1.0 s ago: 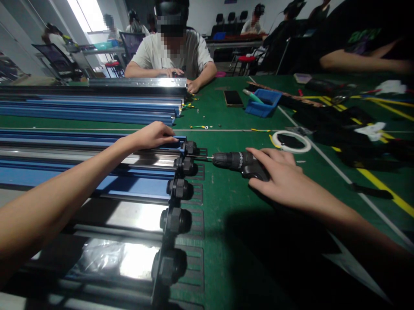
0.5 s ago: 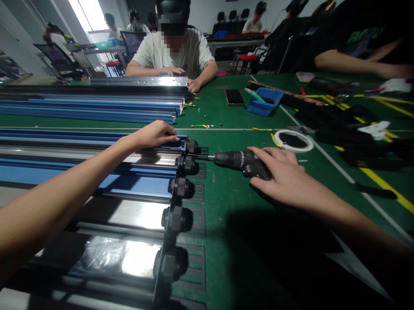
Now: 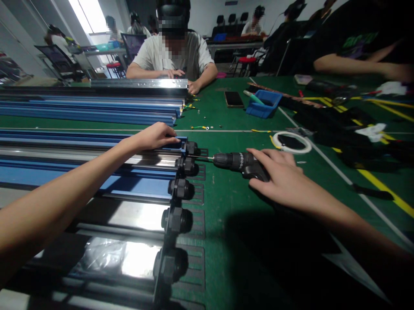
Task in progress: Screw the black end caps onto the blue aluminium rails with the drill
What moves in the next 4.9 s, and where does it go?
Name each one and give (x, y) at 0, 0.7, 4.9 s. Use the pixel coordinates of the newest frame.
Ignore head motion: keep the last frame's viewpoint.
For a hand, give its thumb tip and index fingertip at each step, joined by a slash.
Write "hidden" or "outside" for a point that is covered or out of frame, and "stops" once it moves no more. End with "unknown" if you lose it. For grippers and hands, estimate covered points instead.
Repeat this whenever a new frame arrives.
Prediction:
right hand: (251, 176)/(248, 151) (249, 176)/(249, 151) (291, 249)/(277, 242)

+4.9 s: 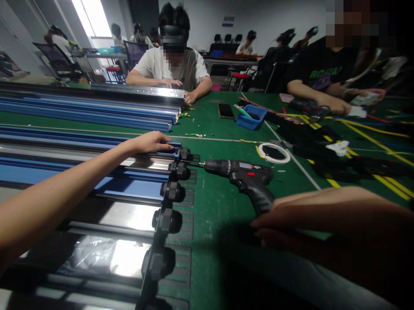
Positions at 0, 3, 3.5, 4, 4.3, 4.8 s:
left hand: (173, 149)/(168, 152) (173, 149)/(167, 152) (173, 149)/(167, 152) (174, 148)/(166, 151) (177, 143)/(168, 148) (130, 178)/(139, 165)

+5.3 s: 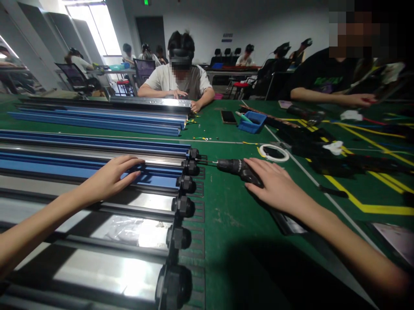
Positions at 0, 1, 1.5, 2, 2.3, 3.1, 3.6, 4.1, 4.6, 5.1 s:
black cordless drill: (262, 178) (281, 182) stops

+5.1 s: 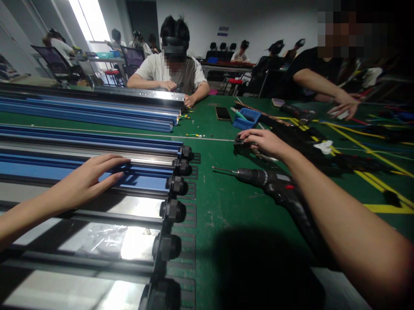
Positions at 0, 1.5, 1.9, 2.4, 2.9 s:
black end cap: (242, 143) (241, 144) (242, 143) (230, 140) (226, 151)
right hand: (244, 140)/(241, 141) (244, 141)/(242, 141) (239, 142)/(239, 140) (226, 144)/(222, 133) (225, 156)/(215, 144)

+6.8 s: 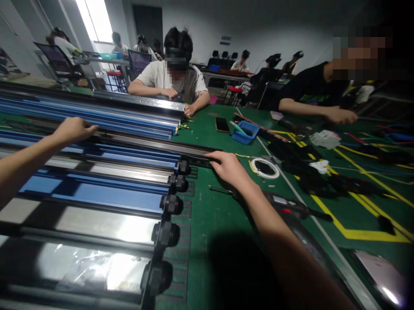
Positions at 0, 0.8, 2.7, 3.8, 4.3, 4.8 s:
dark shiny aluminium rail: (120, 139) (83, 137) (87, 138) (84, 137) (78, 141) (67, 151)
right hand: (212, 162)/(203, 156) (176, 151)/(167, 149) (175, 141)/(168, 141) (160, 157)/(165, 152) (158, 161)/(164, 155) (154, 173)/(161, 165)

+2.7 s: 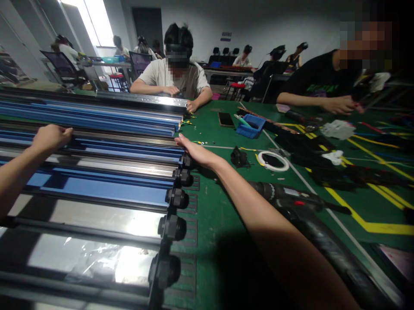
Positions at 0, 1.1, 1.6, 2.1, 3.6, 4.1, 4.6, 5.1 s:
black end cap: (239, 158) (239, 158) (239, 158) (239, 158) (239, 158) (234, 156) (194, 175) (187, 174)
dark shiny aluminium rail: (91, 135) (88, 135) (82, 138) (72, 148) (41, 159) (62, 160) (68, 160) (73, 158)
left hand: (77, 130)/(68, 134) (83, 133)/(78, 136) (79, 136)/(74, 140) (71, 143)/(62, 149) (123, 147)/(111, 152) (152, 149)/(141, 158) (153, 149)/(142, 159) (157, 150)/(149, 158)
right hand: (179, 134)/(171, 137) (163, 152)/(169, 147) (162, 156)/(167, 151) (158, 168)/(165, 161) (264, 149)/(263, 151) (231, 159)/(229, 153) (192, 183)/(191, 173) (189, 183)/(181, 171)

